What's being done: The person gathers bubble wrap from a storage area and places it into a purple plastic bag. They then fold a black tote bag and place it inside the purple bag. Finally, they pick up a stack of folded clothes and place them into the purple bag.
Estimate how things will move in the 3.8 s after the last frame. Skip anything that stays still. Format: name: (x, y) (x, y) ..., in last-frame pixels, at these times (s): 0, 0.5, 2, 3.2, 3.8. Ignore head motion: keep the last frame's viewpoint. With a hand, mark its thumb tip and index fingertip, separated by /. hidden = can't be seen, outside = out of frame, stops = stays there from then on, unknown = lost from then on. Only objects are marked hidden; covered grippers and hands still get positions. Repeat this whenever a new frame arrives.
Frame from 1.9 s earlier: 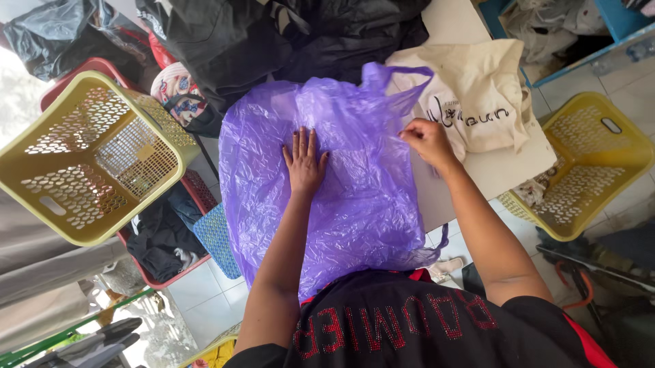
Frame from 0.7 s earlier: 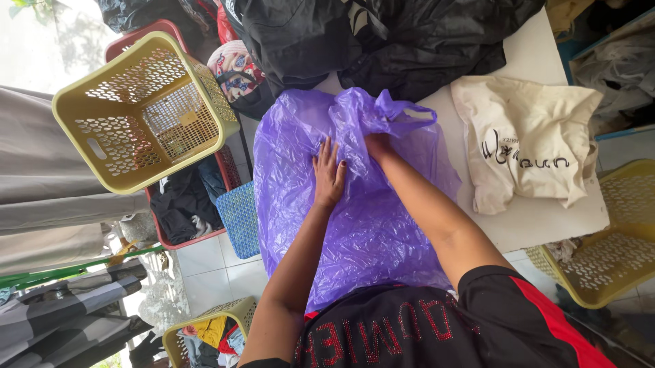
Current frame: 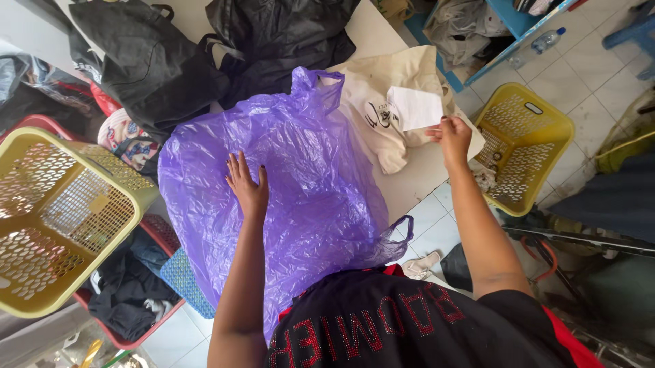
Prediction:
purple plastic bag: (276, 189) (279, 201) (380, 137) hidden hidden
yellow laundry basket with tape rolls: (517, 148) (517, 148) (517, 148) (497, 113) (614, 65)
left hand: (262, 168)/(240, 151) (288, 219)/(265, 198) (495, 210)/(501, 185) (499, 182)/(493, 175) outside
right hand: (442, 118)/(445, 114) (321, 201)/(319, 171) (512, 216)/(521, 203) (496, 147)/(511, 140) outside

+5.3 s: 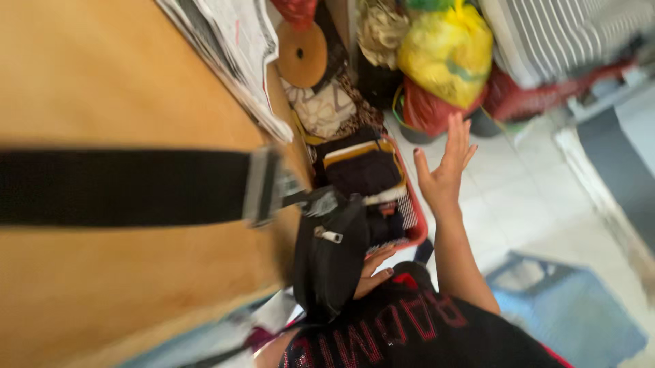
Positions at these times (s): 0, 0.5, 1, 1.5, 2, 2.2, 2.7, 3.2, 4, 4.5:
red plastic bag: (297, 10) (297, 10) (297, 10) (297, 10) (297, 10) (297, 10) (297, 10) (297, 10) outside outside
left hand: (389, 282)/(392, 258) (427, 186)/(414, 170) (441, 163)/(433, 154) (479, 90)/(467, 89) (477, 61)/(465, 61) (462, 60)/(441, 53) (403, 35)/(377, 21) outside outside outside
right hand: (416, 152)/(452, 118) (453, 121)/(463, 85) (481, 88)/(485, 55) (498, 25)/outside (499, 7)/outside (475, 15)/outside (421, 10)/outside outside outside outside

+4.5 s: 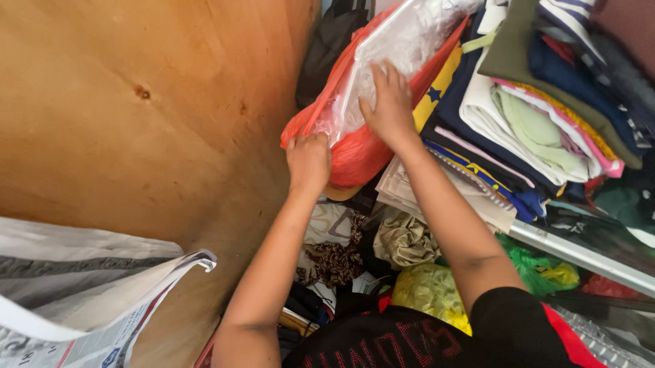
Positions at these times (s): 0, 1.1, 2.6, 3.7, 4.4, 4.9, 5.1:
red plastic bag: (368, 112) (374, 111) (374, 108) (377, 91) stops
crumpled clear plastic wrap: hidden (389, 65) (389, 65) (389, 65) (387, 63) (360, 60) (342, 33)
flat pack of clear plastic bags: (399, 41) (399, 41) (427, 20) (393, 10) (392, 10) (370, 14) (378, 7)
left hand: (325, 148)/(323, 144) (275, 117)/(268, 109) (339, 95)/(346, 69) (327, 64)/(321, 54) (374, 83)/(383, 36) (329, 72)/(344, 47) (326, 57)/(331, 34)
right hand: (359, 109)/(372, 74) (371, 143)/(386, 112) (366, 124)/(368, 100) (371, 95)/(423, 61) (331, 124)/(330, 97) (361, 97)/(376, 65) (365, 88)/(368, 69)

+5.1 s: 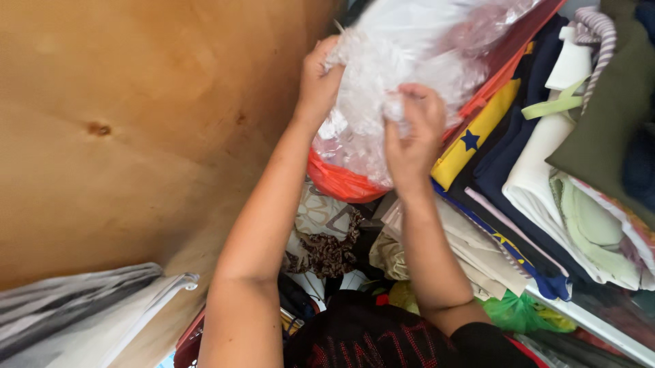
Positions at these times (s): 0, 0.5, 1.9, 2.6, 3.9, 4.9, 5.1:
crumpled clear plastic wrap: (368, 87) outside outside outside (274, 338) outside (247, 336)
crumpled whitish plastic wrap: hidden hidden hidden hidden (388, 135) (371, 157) (323, 168)
left hand: (345, 61)/(354, 35) (193, 142)/(180, 119) (266, 292)/(267, 275) (239, 331)/(243, 314) (316, 307)/(290, 266) (367, 253)/(354, 216) (284, 237)/(290, 225)
right hand: (386, 116)/(394, 95) (437, 162)/(446, 143) (427, 309)/(439, 307) (330, 307)/(305, 289) (325, 256)/(327, 247) (321, 284)/(320, 248) (351, 235)/(353, 206)

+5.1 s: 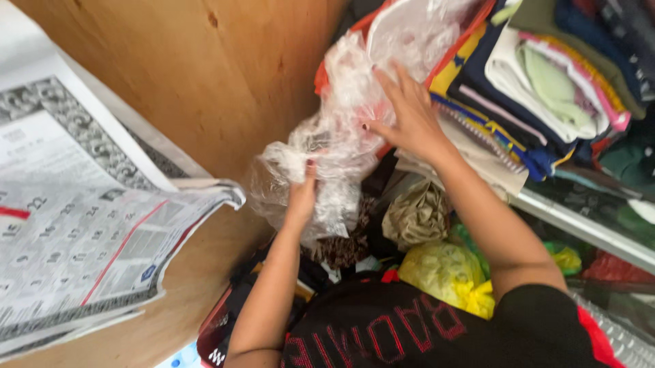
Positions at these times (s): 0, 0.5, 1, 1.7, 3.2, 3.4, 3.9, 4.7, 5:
crumpled clear plastic wrap: (302, 194) (287, 241) (258, 256) (260, 275) (288, 184) (292, 184) (303, 174) (321, 182) (284, 172)
crumpled whitish plastic wrap: (343, 112) (354, 96) (332, 95) (306, 201) (351, 162) (355, 162) (368, 167) hidden hidden
thin clear plastic sheet: hidden hidden hidden (429, 36) (384, 57) (397, 38) (392, 54) (451, 74) (395, 17)
left hand: (315, 163)/(318, 159) (258, 204)/(261, 198) (241, 228)/(217, 219) (293, 228)/(285, 213) (365, 152)/(371, 112) (365, 156)/(372, 121) (364, 140)/(344, 101) (317, 146)/(319, 141) (331, 108)/(318, 102)
right hand: (377, 120)/(379, 84) (450, 1)/(461, 5) unknown

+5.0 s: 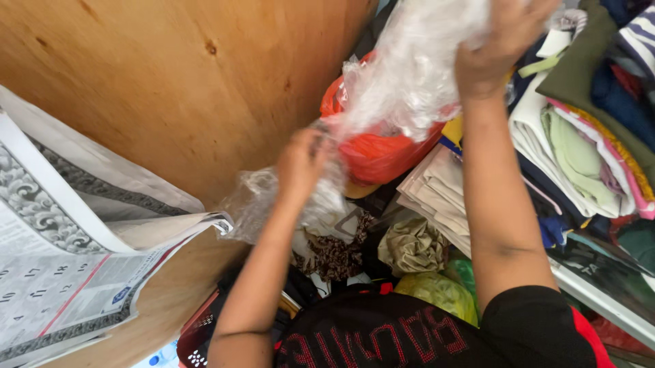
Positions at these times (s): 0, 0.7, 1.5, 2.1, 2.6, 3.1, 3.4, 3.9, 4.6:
red plastic bag: (389, 128) (389, 128) (389, 128) (411, 109) (409, 109) (422, 103) (421, 102) (422, 99) (419, 108)
crumpled clear plastic wrap: (276, 199) (330, 179) (324, 164) (328, 190) (329, 187) (278, 170) (298, 164) (332, 163) (319, 154)
thin clear plastic sheet: (409, 66) (435, 80) (456, 71) (483, 41) stops
flat pack of clear plastic bags: (438, 41) (438, 41) (438, 41) (438, 41) (463, 27) (476, 40) (491, 33) (481, 28) (490, 46)
left hand: (333, 138)/(320, 129) (387, 143)/(386, 127) (328, 102)/(329, 104) (303, 128)/(311, 128) (340, 146)/(337, 149) (363, 105)/(356, 107) (356, 105)/(347, 107) (344, 86)/(339, 106) (366, 84)/(359, 91)
right hand: (473, 32)/outside (393, 112)/(405, 93) (392, 84)/(399, 56) (389, 137)/(392, 141) (379, 103)/(372, 95) (394, 128)/(393, 125) (405, 147)/(402, 140) (401, 143)/(398, 133) (419, 88)/(420, 89)

